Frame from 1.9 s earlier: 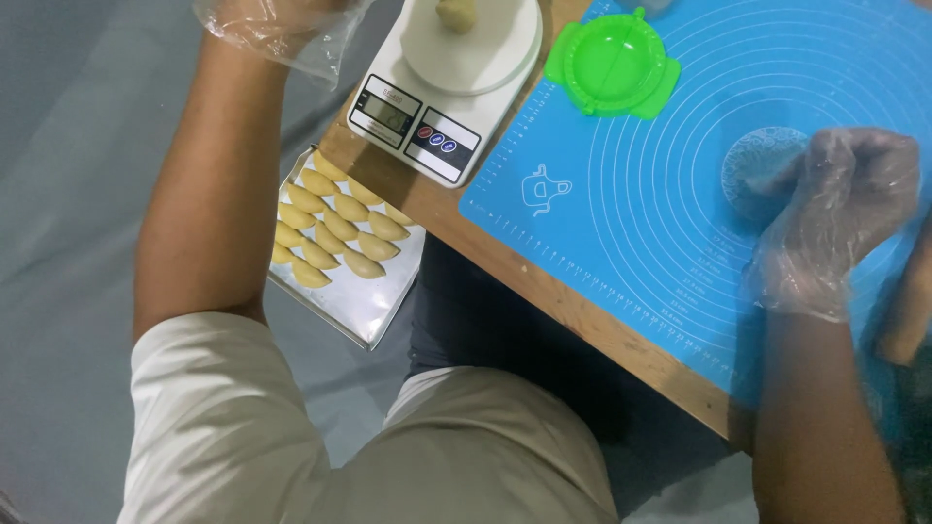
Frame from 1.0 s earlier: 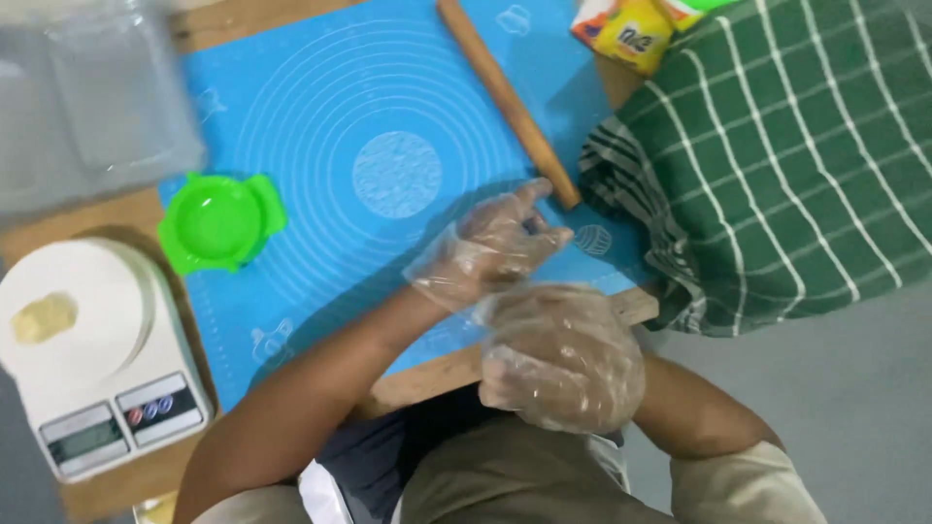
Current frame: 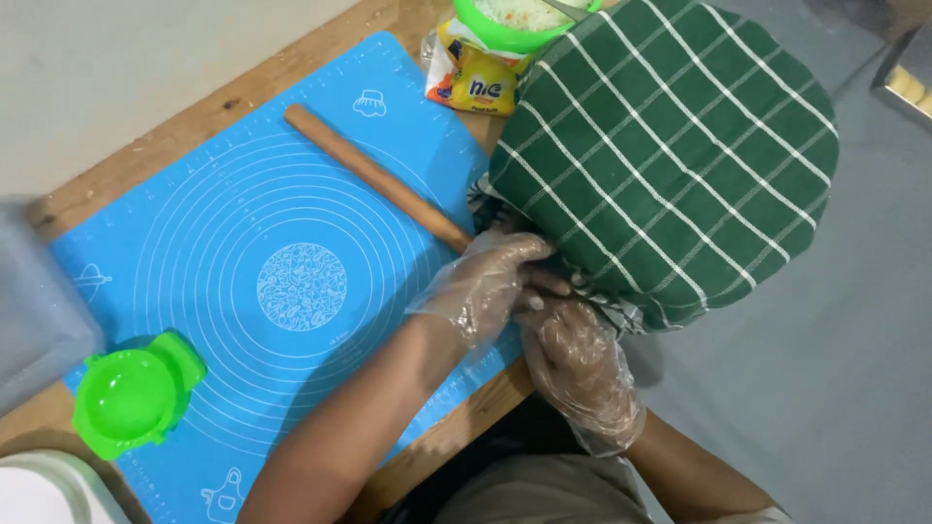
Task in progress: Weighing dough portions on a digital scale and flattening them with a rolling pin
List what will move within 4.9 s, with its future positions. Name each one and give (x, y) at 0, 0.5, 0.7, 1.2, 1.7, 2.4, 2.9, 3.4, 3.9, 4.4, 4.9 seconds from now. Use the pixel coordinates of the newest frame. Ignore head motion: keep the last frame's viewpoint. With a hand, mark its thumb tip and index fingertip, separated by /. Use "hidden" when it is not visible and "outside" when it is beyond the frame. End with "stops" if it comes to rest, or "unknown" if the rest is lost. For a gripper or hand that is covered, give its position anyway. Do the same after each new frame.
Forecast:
pale yellow dough piece: outside outside outside outside outside outside outside outside outside outside (206, 250)
wooden rolling pin: (380, 179) (380, 179) (380, 179) (380, 179) (380, 179) (380, 179) (380, 179) (403, 153) (435, 141) stops
green checked cloth: (658, 163) (661, 161) (666, 173) (623, 176) (618, 174) (635, 201) (599, 191) stops
left hand: (554, 251)/(550, 246) (561, 252)/(547, 238) (548, 253)/(523, 230) (555, 262)/(589, 258) (558, 258)/(583, 263) (515, 232)/(516, 239) (437, 325)/(427, 330) outside outside outside (227, 253)/(211, 222)
right hand: (525, 318)/(520, 316) (520, 317)/(530, 318) (560, 296)/(568, 280) (553, 179)/(551, 148) (593, 226)/(604, 195) (551, 399)/(541, 378) (473, 351)/(456, 309) (408, 217)/(384, 197) (396, 212)/(379, 198) (256, 157)/(215, 148) (265, 197)/(226, 169)

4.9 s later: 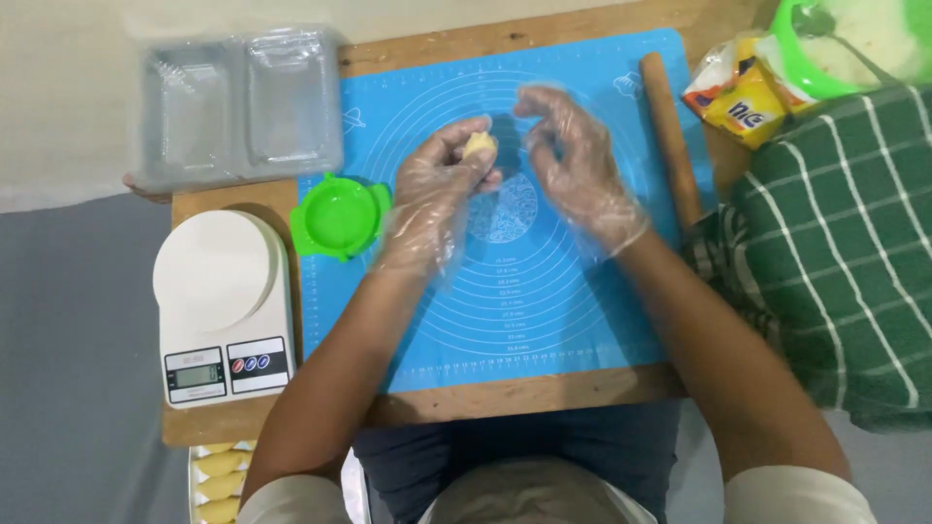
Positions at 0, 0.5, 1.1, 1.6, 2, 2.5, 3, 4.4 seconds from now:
pale yellow dough piece: (479, 147) (521, 168) (526, 149) (517, 155) (510, 157) stops
left hand: (488, 157)/(482, 128) (523, 176)/(509, 155) (501, 173)/(498, 172) (515, 170)/(507, 146) (508, 174)/(499, 157) (518, 178)/(501, 153) (515, 174)/(502, 150) (520, 176)/(508, 155)
right hand: (533, 127)/(522, 91) (510, 183)/(509, 167) (513, 183)/(505, 157) (514, 182)/(509, 164) (511, 183)/(505, 166) (511, 181)/(498, 161) (511, 183)/(501, 157) (513, 184)/(506, 163)

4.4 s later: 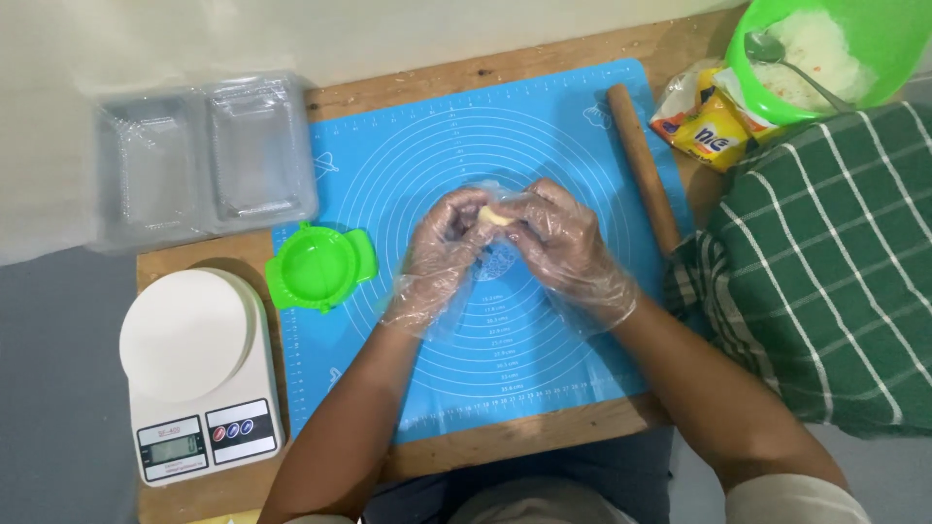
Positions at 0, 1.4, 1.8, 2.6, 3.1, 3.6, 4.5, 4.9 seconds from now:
left hand: (503, 218)/(489, 196) (487, 212)/(474, 194) (489, 213)/(476, 192) (487, 212)/(479, 191) (484, 213)/(477, 189) (491, 211)/(483, 196) stops
right hand: (497, 229)/(489, 208) (492, 230)/(483, 192) (494, 225)/(490, 193) (494, 224)/(497, 189) (500, 223)/(497, 202) stops

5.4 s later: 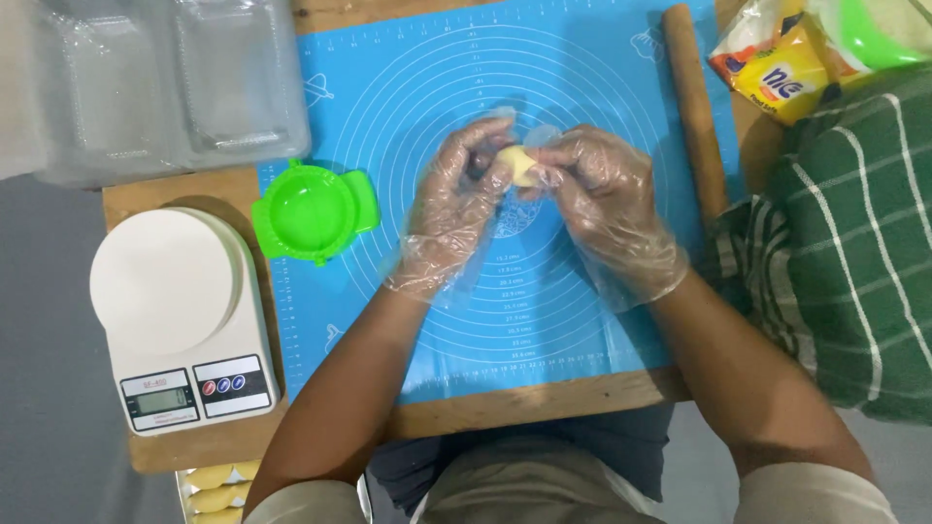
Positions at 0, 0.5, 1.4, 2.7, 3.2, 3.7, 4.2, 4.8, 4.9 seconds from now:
left hand: (511, 158)/(506, 129) (509, 158)/(502, 136) (516, 159)/(507, 139) (509, 156)/(501, 128) (508, 169)/(506, 165) (516, 167)/(516, 155) (514, 165)/(508, 146) (508, 171)/(503, 143) (511, 169)/(498, 135)
right hand: (532, 164)/(531, 158) (521, 173)/(519, 139) (518, 176)/(521, 153) (513, 187)/(519, 148) (523, 179)/(520, 152) (530, 176)/(527, 155) (531, 177)/(527, 157) (506, 186)/(522, 128) (516, 183)/(519, 143)

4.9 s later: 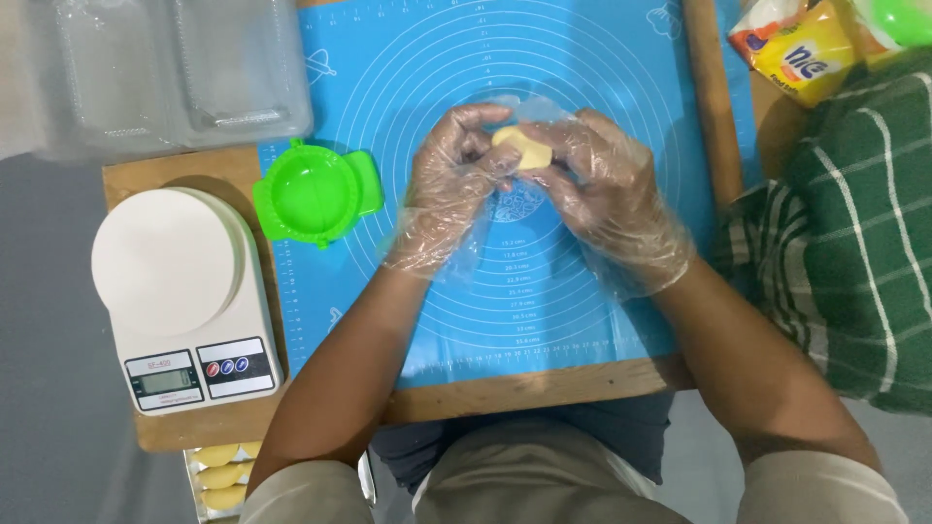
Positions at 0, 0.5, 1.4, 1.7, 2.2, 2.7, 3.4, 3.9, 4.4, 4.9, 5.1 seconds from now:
left hand: (518, 148)/(505, 112) (528, 146)/(519, 116) (524, 159)/(522, 139) (512, 146)/(507, 117) (522, 159)/(524, 132) (520, 157)/(524, 140) (523, 157)/(514, 139) (523, 148)/(507, 124) (521, 154)/(518, 141) (510, 151)/(516, 139) (505, 151)/(508, 118)
right hand: (524, 164)/(527, 121) (525, 168)/(533, 120) (535, 146)/(537, 127) (525, 163)/(529, 120) (532, 151)/(529, 112) (538, 153)/(536, 130) (533, 155)/(537, 120) (520, 163)/(533, 134) (532, 152)/(542, 129) (534, 145)/(532, 135) (534, 154)/(552, 124)

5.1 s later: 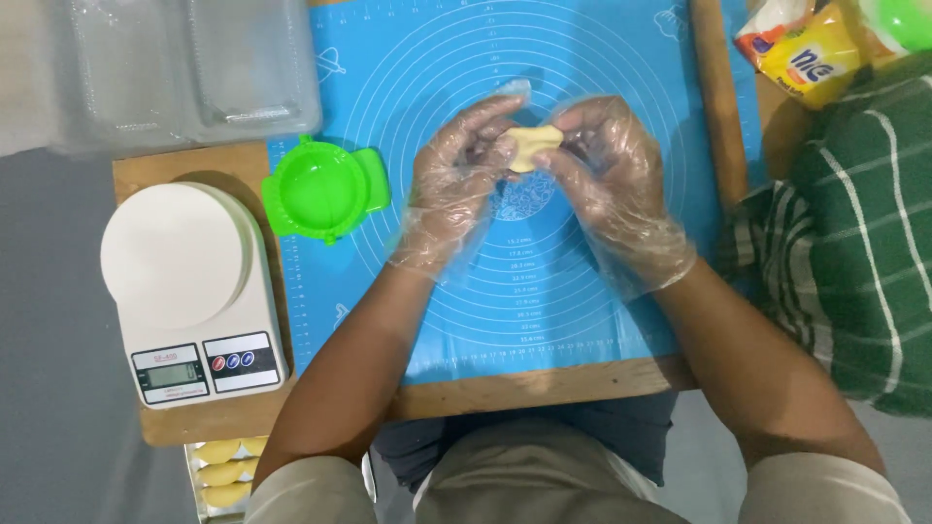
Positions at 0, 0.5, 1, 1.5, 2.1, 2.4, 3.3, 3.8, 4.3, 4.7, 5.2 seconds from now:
left hand: (512, 146)/(515, 113) (516, 146)/(512, 134) (525, 137)/(515, 123) (541, 147)/(526, 117) (541, 153)/(526, 121) (545, 157)/(531, 126) (549, 164)/(539, 150) (520, 144)/(515, 128) (530, 142)/(517, 114) (533, 141)/(513, 112) (538, 146)/(522, 122)
right hand: (541, 149)/(559, 118) (539, 146)/(542, 123) (541, 139)/(543, 119) (542, 144)/(542, 123) (535, 151)/(543, 134) (533, 150)/(549, 116) (533, 158)/(546, 145) (537, 147)/(547, 110) (537, 143)/(549, 111) (530, 152)/(541, 118) (534, 144)/(539, 127)

